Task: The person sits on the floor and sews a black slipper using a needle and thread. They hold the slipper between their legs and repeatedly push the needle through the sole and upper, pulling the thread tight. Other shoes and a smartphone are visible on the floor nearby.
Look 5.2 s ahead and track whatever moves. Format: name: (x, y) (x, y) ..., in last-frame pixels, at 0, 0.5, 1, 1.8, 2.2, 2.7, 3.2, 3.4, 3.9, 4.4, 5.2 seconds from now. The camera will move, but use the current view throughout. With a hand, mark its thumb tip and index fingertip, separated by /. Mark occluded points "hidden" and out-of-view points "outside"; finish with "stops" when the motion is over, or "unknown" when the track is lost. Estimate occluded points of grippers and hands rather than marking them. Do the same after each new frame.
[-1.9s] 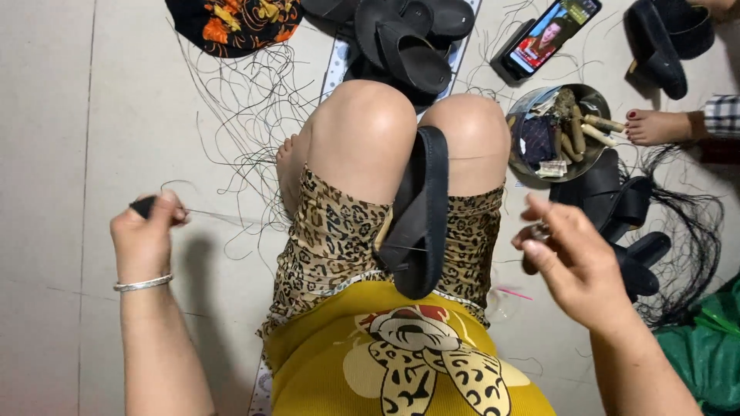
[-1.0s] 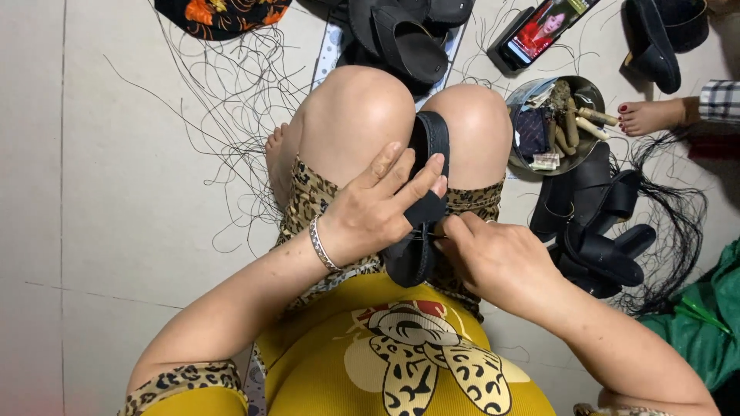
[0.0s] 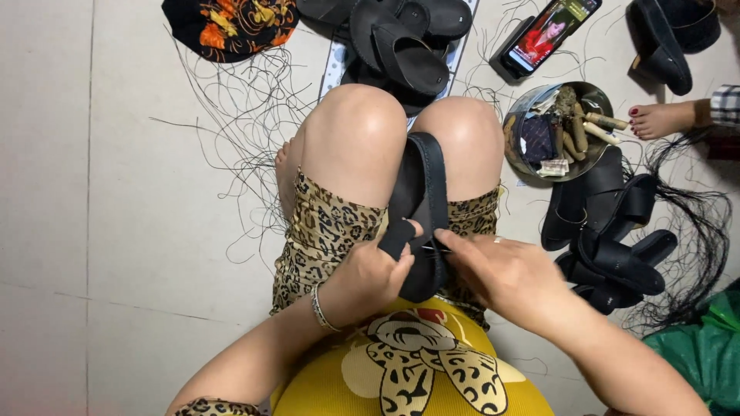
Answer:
wooden-handled sewing awl: (444, 251) (448, 250) (475, 250) (521, 250) hidden hidden hidden hidden hidden (546, 236) (452, 246)
black sewing thread: (421, 247) (422, 249) (435, 251) (455, 253) (452, 265) (393, 257) (501, 249) (396, 236) (338, 220) (273, 233) (413, 251)
left hand: (403, 254)/(399, 253) (412, 265)/(417, 233) (417, 262)/(424, 243) (407, 248)/(404, 225) (381, 234)/(390, 229) (377, 264)/(388, 229) (322, 280)/(303, 292) (304, 223)/(328, 233) (240, 115)/(260, 146) (178, 204)/(193, 226) (414, 235)/(384, 247)
right hand: (471, 261)/(451, 235) (465, 267)/(444, 245) (458, 254)/(436, 246) (496, 263)/(485, 239) (472, 272)/(475, 289) (417, 273)/(406, 257) (687, 194)/(699, 184) (515, 238)/(511, 201) (480, 218)/(470, 247) (554, 207)/(572, 160) (473, 258)/(445, 246)

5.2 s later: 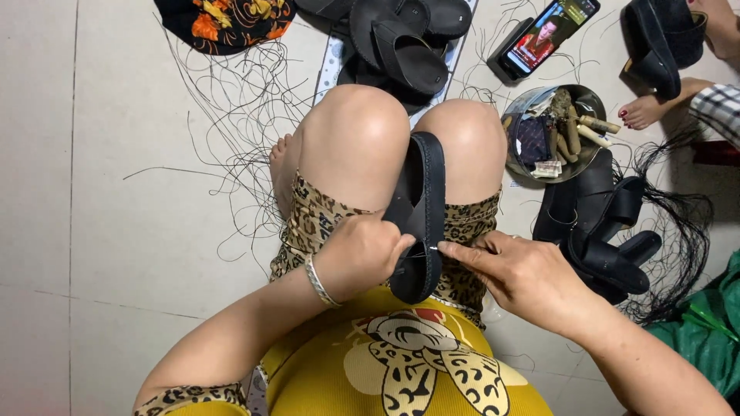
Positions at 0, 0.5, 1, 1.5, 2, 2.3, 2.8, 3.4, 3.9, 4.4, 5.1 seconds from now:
wooden-handled sewing awl: (453, 250) (443, 253) (442, 250) (441, 248) (478, 252) (484, 251) hidden hidden hidden hidden hidden
black sewing thread: (414, 253) (414, 259) (413, 253) (412, 247) (442, 251) (447, 248) (443, 248) (447, 250) (481, 267) (433, 236) (382, 244)
left hand: (415, 238)/(384, 248) (396, 238)/(392, 255) (430, 281)/(430, 284) (406, 256)/(403, 232) (426, 251)/(415, 229) (440, 254)/(421, 217) (438, 243)/(419, 239) (415, 235)/(414, 200) (413, 238)/(412, 209) (393, 261)/(402, 233) (245, 143)/(286, 171)
right hand: (474, 262)/(446, 249) (441, 255)/(445, 245) (449, 252)/(452, 252) (449, 251)/(440, 226) (459, 259)/(454, 254) (458, 250)/(462, 264) (464, 238)/(458, 255) (460, 256)/(452, 265) (460, 280)/(459, 296) (491, 219)/(488, 219) (470, 278)/(456, 280)

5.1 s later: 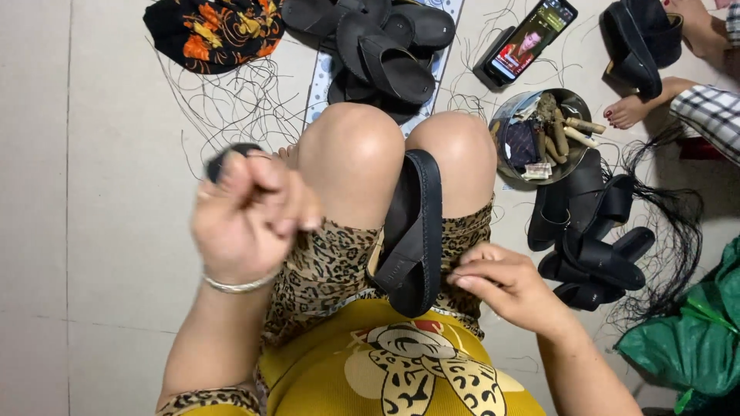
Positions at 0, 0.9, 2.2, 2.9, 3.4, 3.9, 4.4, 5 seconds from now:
wooden-handled sewing awl: hidden (551, 242) (438, 258) (433, 253) (443, 251) (498, 256) hidden hidden
black sewing thread: (376, 252) (243, 251) (414, 264) (407, 257) (404, 252) (448, 256) (447, 256) (429, 248)
left hand: (236, 160)/(277, 185) (159, 219)/(162, 233) (404, 236)/(388, 251) (405, 307)/(396, 313) (396, 258)/(399, 248) (407, 257)/(406, 240) (398, 245)/(402, 230) (371, 263)/(375, 246)
right hand: (465, 282)/(451, 283) (547, 238)/(557, 191) (436, 258)/(438, 249) (436, 256)/(447, 249) (440, 252)/(435, 226) (497, 262)/(474, 224) (474, 241)/(471, 263) (519, 190)/(521, 193)

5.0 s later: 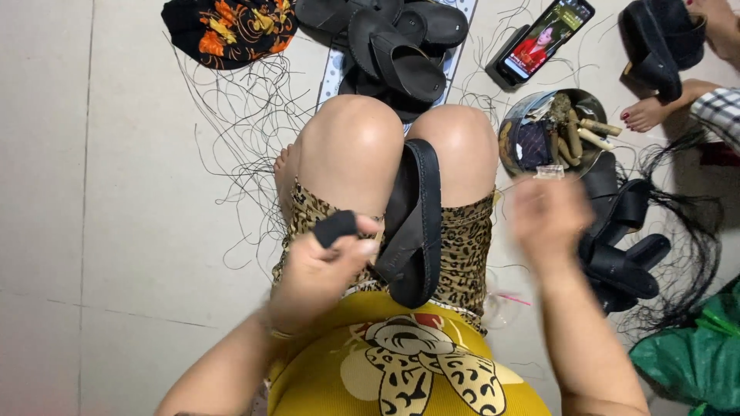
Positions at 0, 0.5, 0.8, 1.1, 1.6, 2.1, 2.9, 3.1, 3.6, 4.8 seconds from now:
black cross-strap slipper: (413, 224) (413, 224) (413, 224) (413, 224) (413, 224) (413, 220) (416, 202) (415, 199) (417, 208) (422, 219)
wooden-handled sewing awl: hidden (493, 242) (502, 238) (511, 234) (529, 225) (462, 243) (478, 238) (438, 237) hidden (491, 244)
black sewing thread: (434, 243) (413, 246) (347, 222) (306, 204) (250, 245) (421, 249) (425, 248) hidden hidden (450, 247)
left hand: (374, 252)/(379, 236) (322, 217)/(346, 239) (212, 112)/(237, 140) (250, 111)/(268, 135) (181, 221)/(184, 231) (412, 241)/(385, 256) (402, 242)/(392, 251) (397, 231)/(390, 245) (411, 265)/(416, 272) (448, 253)/(430, 215)
right hand: (527, 189)/(529, 192) (470, 248)/(470, 219) (476, 260)/(461, 280) (501, 211)/(487, 236) (519, 231)/(519, 183) (472, 256)/(443, 239) (492, 261)/(452, 238) (449, 248)/(455, 235) (442, 248)/(451, 247) (476, 254)/(466, 246)

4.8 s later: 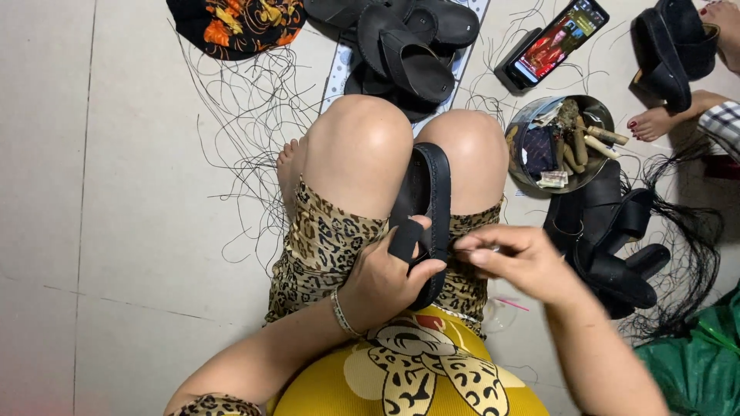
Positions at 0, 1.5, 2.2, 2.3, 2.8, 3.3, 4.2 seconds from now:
wooden-handled sewing awl: (491, 247) hidden (497, 250) (478, 266) hidden hidden (438, 241)
black sewing thread: (451, 250) (445, 239) (444, 265) (425, 258) (394, 276) (388, 243) (407, 246)
left hand: (449, 256)/(431, 218) (379, 253)/(394, 218) (404, 286)/(418, 296) (401, 282)/(404, 294) (343, 310)/(318, 329) (317, 264)/(329, 259) (420, 341)/(419, 313)
right hand: (477, 257)/(467, 249) (514, 206)/(514, 205) (482, 258)/(472, 225) (465, 279)/(453, 249) (472, 226)/(466, 257) (526, 239)/(520, 211) (451, 259)/(447, 239)

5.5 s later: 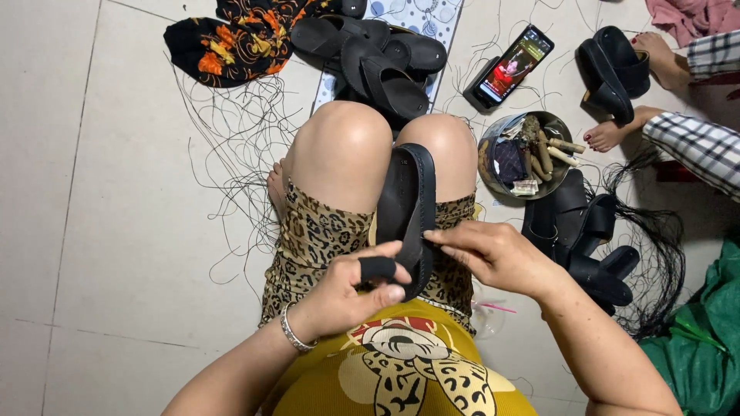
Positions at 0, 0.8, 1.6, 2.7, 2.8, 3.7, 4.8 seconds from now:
left hand: (400, 293)/(407, 279) (380, 242)/(387, 239) (388, 236)/(397, 233) stops
right hand: (446, 247)/(429, 237) (443, 286)/(438, 276) (400, 268)/(389, 267) (403, 260)/(391, 257) stops

